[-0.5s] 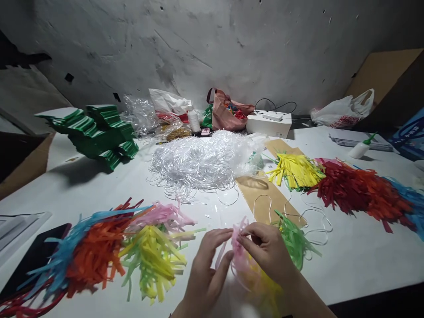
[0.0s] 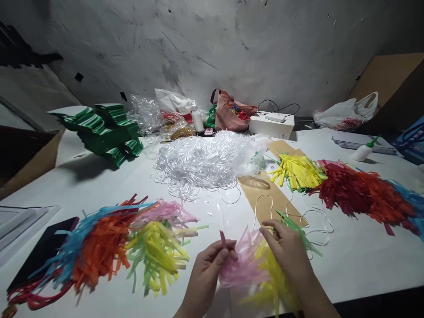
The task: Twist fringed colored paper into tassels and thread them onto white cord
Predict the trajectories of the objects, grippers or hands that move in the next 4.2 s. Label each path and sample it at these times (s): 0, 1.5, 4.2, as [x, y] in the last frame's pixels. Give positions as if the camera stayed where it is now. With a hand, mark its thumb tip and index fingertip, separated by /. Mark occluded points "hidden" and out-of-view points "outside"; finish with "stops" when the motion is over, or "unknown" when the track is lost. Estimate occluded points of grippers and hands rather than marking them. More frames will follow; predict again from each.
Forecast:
pink paper tassel: [241, 265] [238, 298] [289, 218]
white cord: [314, 223] [313, 226] [247, 233]
yellow paper tassel: [273, 281] [300, 254] [300, 254]
left hand: [227, 250]/[233, 245] [228, 261]/[237, 266] [179, 251]/[181, 256]
right hand: [263, 231]/[261, 230] [244, 267]/[239, 266] [271, 228]/[258, 209]

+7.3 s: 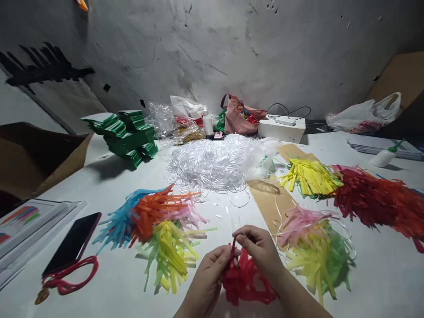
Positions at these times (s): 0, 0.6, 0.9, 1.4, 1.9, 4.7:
red paper tassel: [245, 278] [242, 275] [242, 276] [235, 270] [229, 269] [282, 245]
blue paper tassel: [121, 221] [121, 221] [121, 221] [121, 221] [121, 221] [147, 225]
white cord: [278, 234] [278, 236] [276, 235] [275, 234] [262, 236] [238, 219]
left hand: [230, 247]/[238, 258] [230, 251]/[237, 254] [233, 253]/[239, 253] [222, 250]/[225, 244] [217, 247]/[218, 243] [120, 219]/[127, 216]
right hand: [236, 237]/[233, 239] [233, 246]/[228, 249] [237, 251]/[232, 253] [232, 239]/[234, 251] [229, 245]/[240, 262] [231, 234]/[232, 240]

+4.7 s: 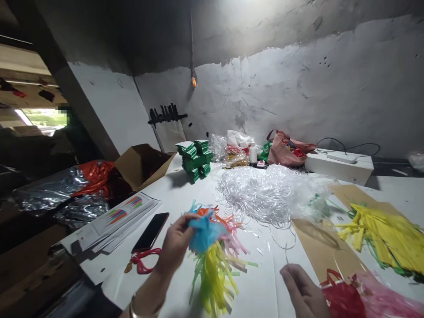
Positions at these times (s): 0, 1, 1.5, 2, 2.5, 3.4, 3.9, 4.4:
blue paper tassel: [205, 232] [246, 284] outside outside outside outside outside outside
white cord: [289, 258] [294, 257] [295, 258] [289, 267] [337, 285] [336, 296] [336, 305] [337, 304]
right hand: [282, 272]/[281, 281] [285, 279]/[280, 278] [284, 273]/[284, 288] [289, 284]/[293, 306] [291, 295]/[284, 295] outside outside outside

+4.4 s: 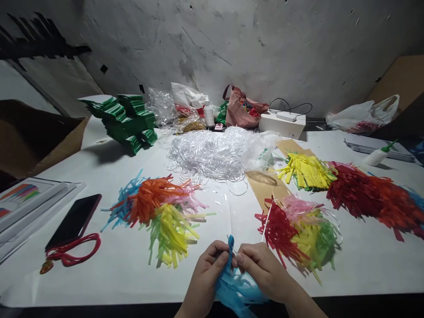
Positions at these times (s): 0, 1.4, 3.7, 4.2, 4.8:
blue paper tassel: [235, 287] [267, 224] stops
orange paper tassel: [152, 198] [152, 198] hidden hidden [215, 255]
white cord: [266, 223] [244, 209] [200, 245] [200, 243] [221, 207]
left hand: [229, 252]/[228, 254] [201, 228]/[203, 234] unknown
right hand: [235, 254]/[235, 274] [225, 245]/[216, 212] [209, 243]/[206, 243] [209, 240]/[206, 241] [229, 214]/[225, 209]

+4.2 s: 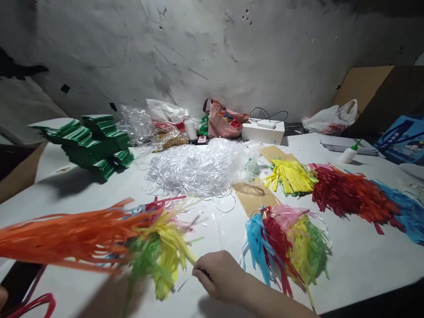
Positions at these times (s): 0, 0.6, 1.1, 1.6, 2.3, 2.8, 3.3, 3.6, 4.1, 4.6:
orange paper tassel: hidden [194, 310] [193, 284] [172, 261] outside outside outside outside outside outside
orange paper tassel: hidden hidden hidden [219, 248] [200, 243] [220, 252] stops
white cord: [185, 282] [205, 237] [248, 223] [242, 256] [232, 232] [218, 282] [232, 281] [241, 281] [238, 280] [228, 312]
right hand: [197, 276]/[193, 277] [214, 245]/[211, 238] [213, 262]/[209, 255] [196, 286]/[189, 300] [180, 222]/[181, 215] [199, 306]/[196, 306] [226, 306]/[226, 312] [239, 300]/[237, 305] [240, 295]/outside [226, 316]/outside

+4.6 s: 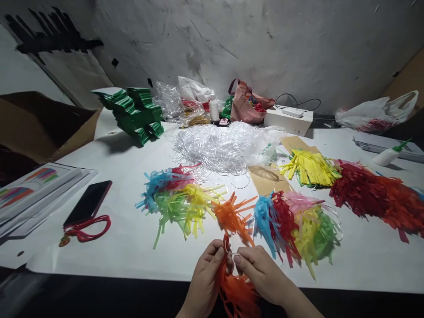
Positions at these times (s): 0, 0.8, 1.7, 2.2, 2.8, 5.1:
orange paper tassel: [237, 292] [236, 283] [250, 252] [256, 240] [271, 209] [271, 209]
orange paper tassel: [231, 216] [231, 216] [231, 216] [231, 216] [231, 216] [161, 226]
white cord: [233, 254] [240, 251] [237, 216] [218, 201] [224, 196] [234, 210]
left hand: [225, 247]/[226, 251] [230, 255]/[232, 253] [223, 221]/[223, 208] unknown
right hand: [232, 255]/[234, 278] [228, 256]/[236, 256] [244, 221]/[255, 228] [254, 201]/[257, 208] [233, 218]/[230, 194] [240, 211]/[238, 219]

